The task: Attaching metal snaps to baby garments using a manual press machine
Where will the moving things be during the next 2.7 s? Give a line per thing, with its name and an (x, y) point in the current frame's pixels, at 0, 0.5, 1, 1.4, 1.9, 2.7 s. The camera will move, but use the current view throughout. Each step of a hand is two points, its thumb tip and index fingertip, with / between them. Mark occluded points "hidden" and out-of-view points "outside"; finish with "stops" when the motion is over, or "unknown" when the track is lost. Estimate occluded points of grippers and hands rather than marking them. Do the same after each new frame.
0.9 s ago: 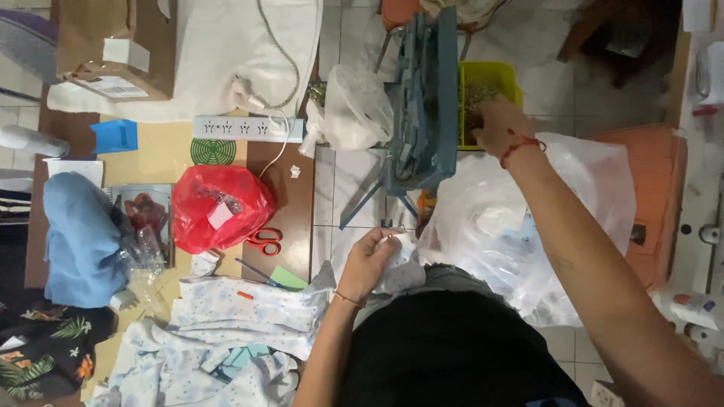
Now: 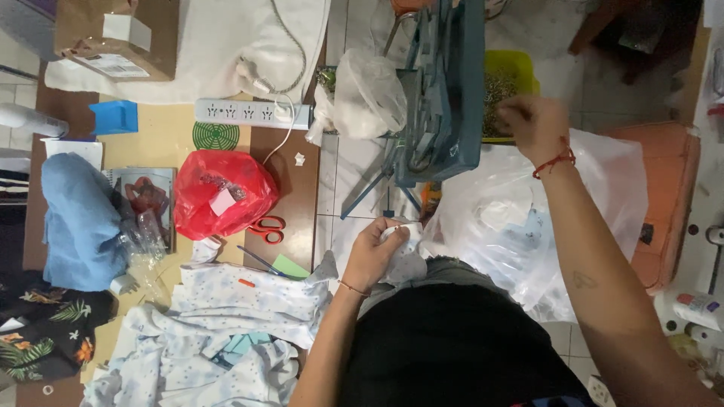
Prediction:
white patterned baby garment: (405, 252) (399, 250) (401, 244) (404, 239) (405, 221) (399, 208)
left hand: (407, 231)/(406, 231) (397, 223)/(397, 224) (395, 216)/(399, 216) (400, 217)/(403, 215) (401, 196)/(401, 194) (391, 180)/(390, 185)
right hand: (501, 109)/(498, 105) (457, 144)/(460, 138) (399, 175)/(411, 156) (419, 205)/(411, 204) (418, 186)/(417, 181) (406, 173)/(412, 159)

